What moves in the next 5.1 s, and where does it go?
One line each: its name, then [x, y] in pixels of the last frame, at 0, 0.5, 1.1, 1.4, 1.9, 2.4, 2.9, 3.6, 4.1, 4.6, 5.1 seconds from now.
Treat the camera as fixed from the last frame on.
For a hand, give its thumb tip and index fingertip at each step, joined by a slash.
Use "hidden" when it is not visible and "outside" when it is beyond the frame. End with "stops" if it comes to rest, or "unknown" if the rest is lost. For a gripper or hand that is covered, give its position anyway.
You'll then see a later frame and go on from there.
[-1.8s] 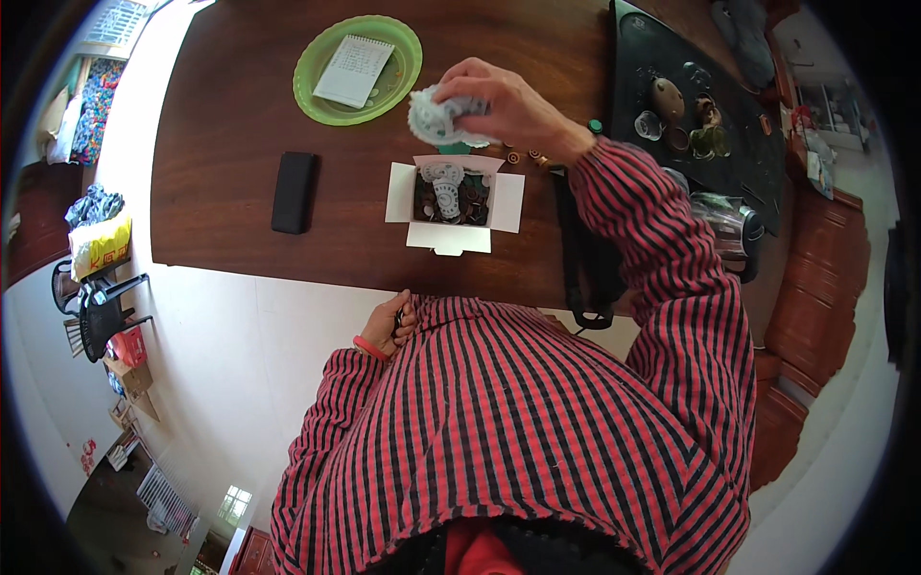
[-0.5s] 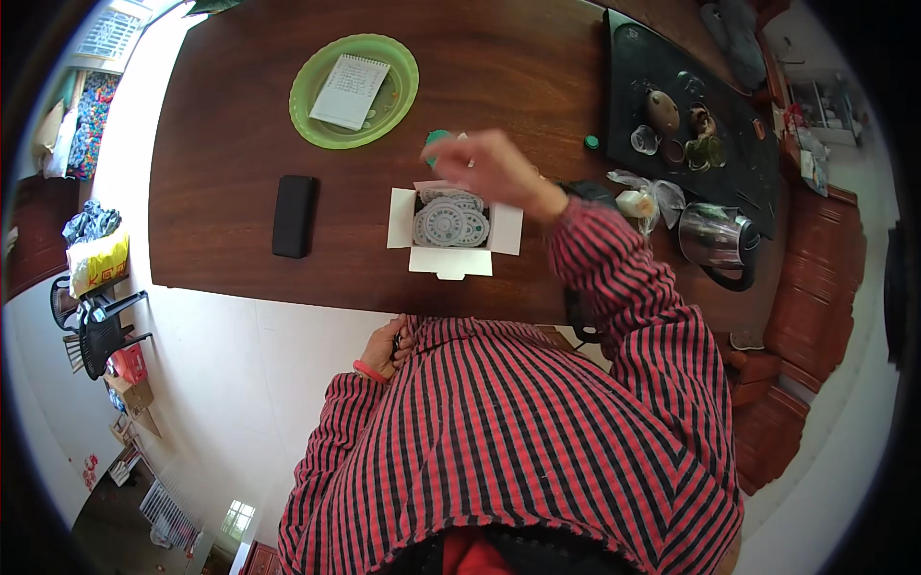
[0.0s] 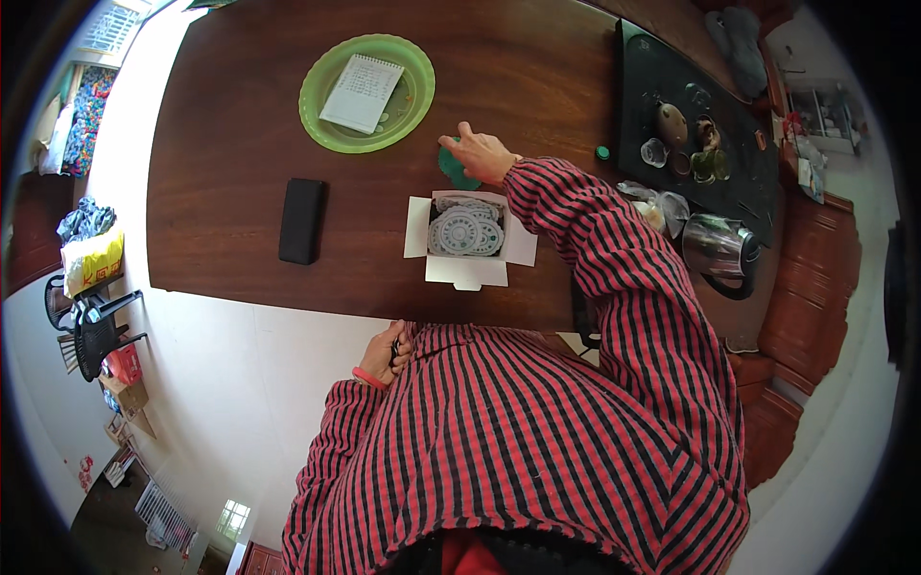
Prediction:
green and white discs: [458, 167] [476, 168] [471, 230] [450, 238] [467, 231] stops
small green cap: [603, 152] [603, 152] [603, 152] [603, 152] [603, 152] [558, 188] [495, 240] hidden hidden hidden hidden
small black object: [396, 348] [401, 349] [416, 346] [413, 350] [411, 348] [422, 347] [422, 346] [412, 351] [417, 351] stops
left hand: [400, 320]/[400, 339] [407, 319]/[406, 340] [423, 318]/[421, 338] [418, 319]/[417, 338] [418, 318]/[417, 337] [427, 316]/[428, 335] [429, 316]/[428, 336] [418, 322]/[418, 342] [422, 322]/[422, 343] stops
right hand: [467, 169]/[446, 141] [475, 157]/[473, 154] [486, 222]/[479, 218] [465, 238]/[461, 230] [571, 162]/[571, 150] [591, 150]/[593, 149] [505, 233]/[488, 231] [502, 213]/[505, 209] [544, 184]/[533, 162] [543, 188]/[531, 159] [517, 185]/[514, 158]

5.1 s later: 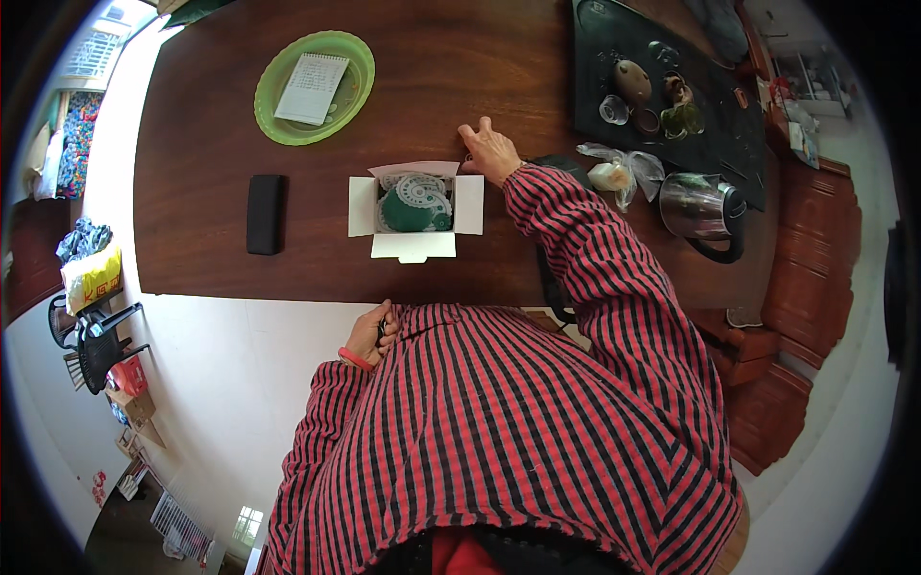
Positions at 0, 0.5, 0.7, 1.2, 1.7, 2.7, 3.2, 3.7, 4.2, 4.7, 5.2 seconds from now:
bunch of small brown round caps: [471, 152] [461, 154] [461, 153] [433, 174] [397, 202] hidden hidden [410, 201] stops
small open cardboard box with white flaps: [414, 210] [414, 210] [414, 210] [414, 210] [414, 210] [414, 210] [414, 210] [414, 210] [422, 188] [491, 91] [538, 89]
right hand: [472, 158]/[465, 132] [457, 154]/[461, 137] [455, 156]/[462, 140] [455, 149]/[462, 139] [406, 211]/[407, 195] [399, 209]/[396, 195] [439, 182]/[437, 175] [463, 197]/[481, 163] [471, 179]/[475, 151] [539, 105]/[547, 89] [574, 104]/[592, 89]

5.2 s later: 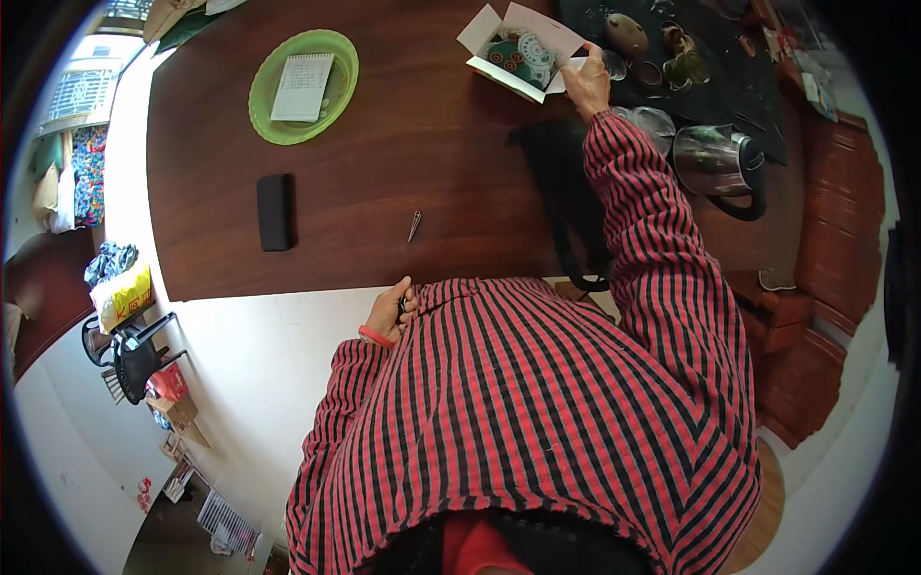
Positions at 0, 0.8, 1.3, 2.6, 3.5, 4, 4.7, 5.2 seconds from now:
black waist bag: [561, 187] [561, 187] [561, 187] [561, 187] [582, 177] [563, 200] [454, 298] [326, 367]
small black object: [401, 306] [400, 306] [398, 308] hidden [414, 304] [398, 324] [334, 353] [304, 369]
left hand: [405, 276]/[406, 295] [405, 277]/[406, 295] [402, 278]/[403, 297] [409, 266]/[402, 288] [422, 273]/[418, 293] [394, 291]/[399, 310] [329, 329]/[334, 342] [298, 349]/[305, 351]
right hand: [563, 65]/[579, 47] [533, 57]/[528, 49] [522, 51]/[520, 48] [599, 192]/[612, 181] [576, 182]/[599, 184] [592, 178]/[602, 181] [524, 270]/[543, 268] [422, 328]/[431, 323]

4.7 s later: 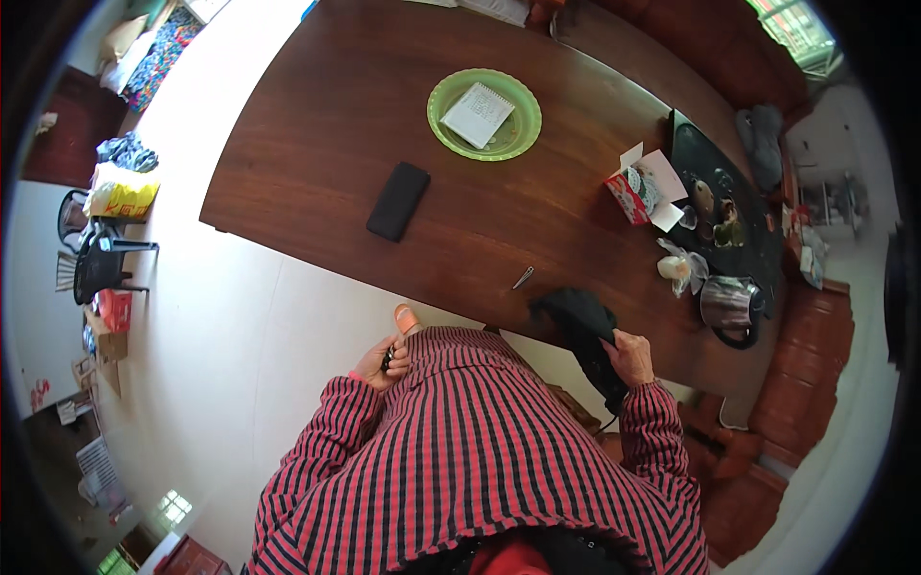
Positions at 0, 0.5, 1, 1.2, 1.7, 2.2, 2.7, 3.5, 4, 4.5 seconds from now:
black waist bag: [587, 333] [507, 338] [443, 308] [380, 301] [247, 289] [170, 245] [149, 237] [138, 239] [107, 271] [93, 293]
small black object: [389, 358] [336, 362] [325, 387] [303, 397] [236, 386] [185, 374] [157, 344] [107, 331] [96, 356] [89, 374]
left hand: [394, 333]/[395, 347] [341, 339]/[348, 345] [317, 365]/[323, 367] [296, 376]/[300, 380] [220, 397]/[224, 409] [179, 361]/[180, 367] [152, 337]/[152, 339] [106, 329]/[104, 325] [101, 353]/[99, 354] [89, 372]/[87, 372]
right hand: [604, 340]/[617, 342] [526, 357]/[540, 354] [451, 324]/[460, 315] [385, 314]/[391, 305] [232, 298]/[234, 290] [148, 250]/[155, 240] [127, 235]/[132, 226] [121, 237]/[126, 230] [93, 270]/[96, 263] [80, 295]/[82, 289]

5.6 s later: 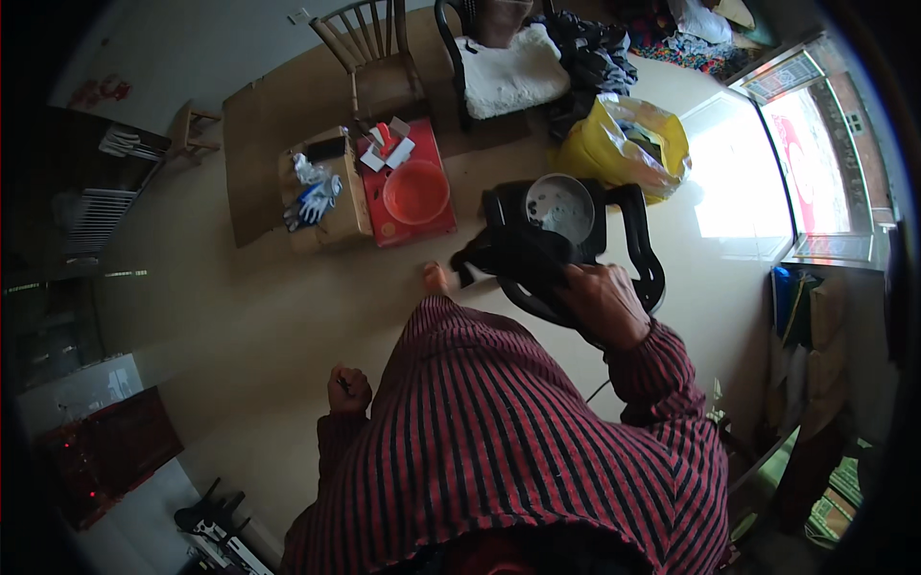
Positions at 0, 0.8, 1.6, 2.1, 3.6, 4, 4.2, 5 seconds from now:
black waist bag: [527, 262] [567, 223] [583, 78] [594, 12] [424, 24] [410, 51] [411, 48] [380, 68]
small black object: [347, 385] [299, 300] [369, 150] [415, 47] [461, 167] [546, 146] [576, 137] [555, 147]
left hand: [340, 362]/[345, 374] [299, 278]/[299, 283] [363, 137]/[367, 127] [408, 44]/[415, 37] [445, 177]/[441, 169] [533, 158]/[531, 155] [563, 154]/[559, 149] [551, 156]/[544, 154]
right hand: [562, 292]/[577, 288] [594, 223]/[607, 247] [595, 76]/[610, 87] [611, 21]/[621, 25] [435, 10]/[441, 4] [414, 36]/[418, 29] [410, 37]/[411, 29] [365, 67]/[365, 61]

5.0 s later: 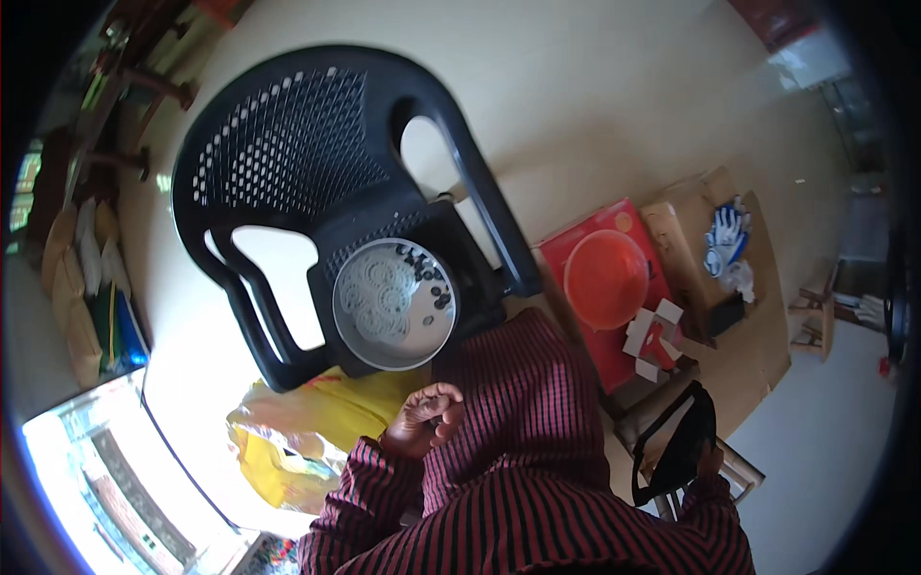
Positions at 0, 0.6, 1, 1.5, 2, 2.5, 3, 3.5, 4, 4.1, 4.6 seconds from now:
black waist bag: [685, 443] [684, 403] [677, 410] [682, 431] [693, 428] [682, 420] [676, 432] [673, 434] [672, 428] [672, 427] [685, 425]
small black object: [436, 420] [445, 490] [447, 491] [450, 491] [446, 488] [449, 489] stops
left hand: [439, 398]/[453, 398] [449, 475]/[456, 467] [436, 501]/[438, 482] [450, 484]/[453, 463] [447, 480]/[447, 459] stops
right hand: [705, 439]/[703, 446] [706, 399]/[710, 401] [710, 403]/[713, 402] [711, 421]/[710, 424] [721, 418]/[719, 423] [710, 412]/[708, 416] [703, 426]/[703, 432] [694, 435]/[693, 440] [691, 432]/[690, 436] [691, 433]/[691, 437] [664, 413]/[675, 408]

